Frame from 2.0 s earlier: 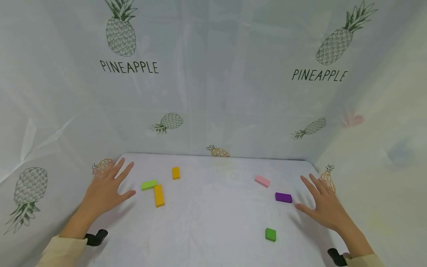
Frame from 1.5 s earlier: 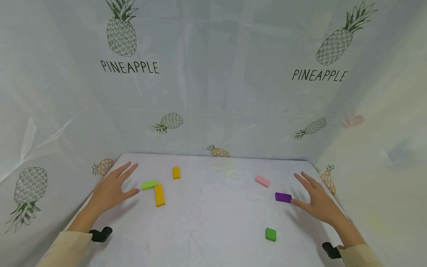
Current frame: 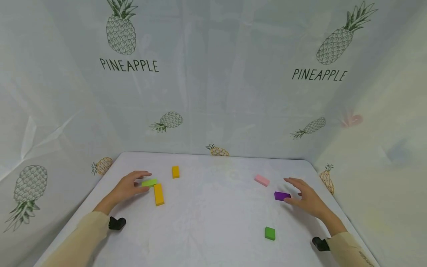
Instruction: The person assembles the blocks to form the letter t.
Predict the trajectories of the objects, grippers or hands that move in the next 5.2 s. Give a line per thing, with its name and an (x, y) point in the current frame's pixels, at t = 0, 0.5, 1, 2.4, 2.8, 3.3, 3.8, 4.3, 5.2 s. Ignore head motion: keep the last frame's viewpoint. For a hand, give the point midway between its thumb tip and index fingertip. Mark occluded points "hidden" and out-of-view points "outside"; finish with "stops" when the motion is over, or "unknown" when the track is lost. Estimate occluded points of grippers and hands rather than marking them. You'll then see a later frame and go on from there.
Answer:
lime green rectangular block: (149, 183) (149, 183) (149, 183) (149, 183) (149, 183) (149, 183) (149, 182) (150, 180) (168, 176)
left hand: (148, 184) (149, 185) (149, 186) (149, 187) (149, 187) (149, 187) (149, 185) (149, 183) (168, 180)
right hand: (288, 191) (287, 194) (286, 196) (285, 201) stops

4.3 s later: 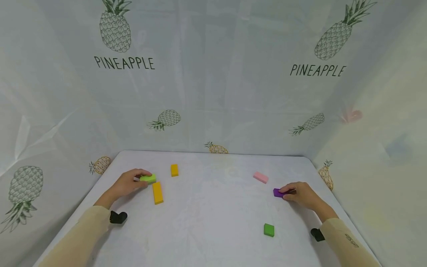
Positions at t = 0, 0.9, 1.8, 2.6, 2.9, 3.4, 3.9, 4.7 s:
lime green rectangular block: (148, 179) (166, 174) (188, 181) (205, 190) (210, 191) stops
left hand: (148, 182) (166, 179) (190, 185) (208, 193) (213, 194) (216, 195) stops

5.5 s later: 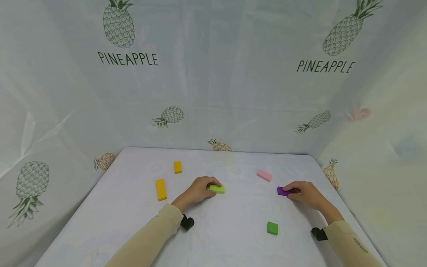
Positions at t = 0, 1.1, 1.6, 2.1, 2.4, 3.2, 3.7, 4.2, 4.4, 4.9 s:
purple rectangular block: (285, 192) (270, 186) (257, 184) (250, 185) (245, 186) (235, 189) stops
right hand: (289, 196) (274, 190) (260, 188) (252, 189) (247, 190) (236, 192) (234, 192) stops

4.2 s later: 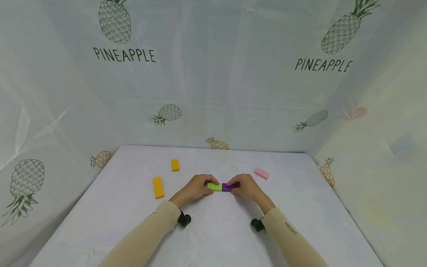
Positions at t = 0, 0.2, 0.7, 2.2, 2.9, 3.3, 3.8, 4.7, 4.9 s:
left hand: (217, 190) (217, 191) (217, 190) (217, 190) (217, 190) (211, 180) (187, 165) (175, 167) (175, 169)

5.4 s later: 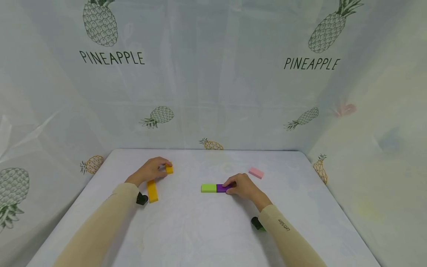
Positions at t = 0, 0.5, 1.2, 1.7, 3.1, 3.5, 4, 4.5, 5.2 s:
short yellow block: (169, 168) (169, 168) (171, 169) (176, 170) (205, 173) (211, 175) (214, 177) stops
left hand: (168, 172) (168, 172) (170, 171) (175, 173) (206, 176) (212, 178) (216, 180) stops

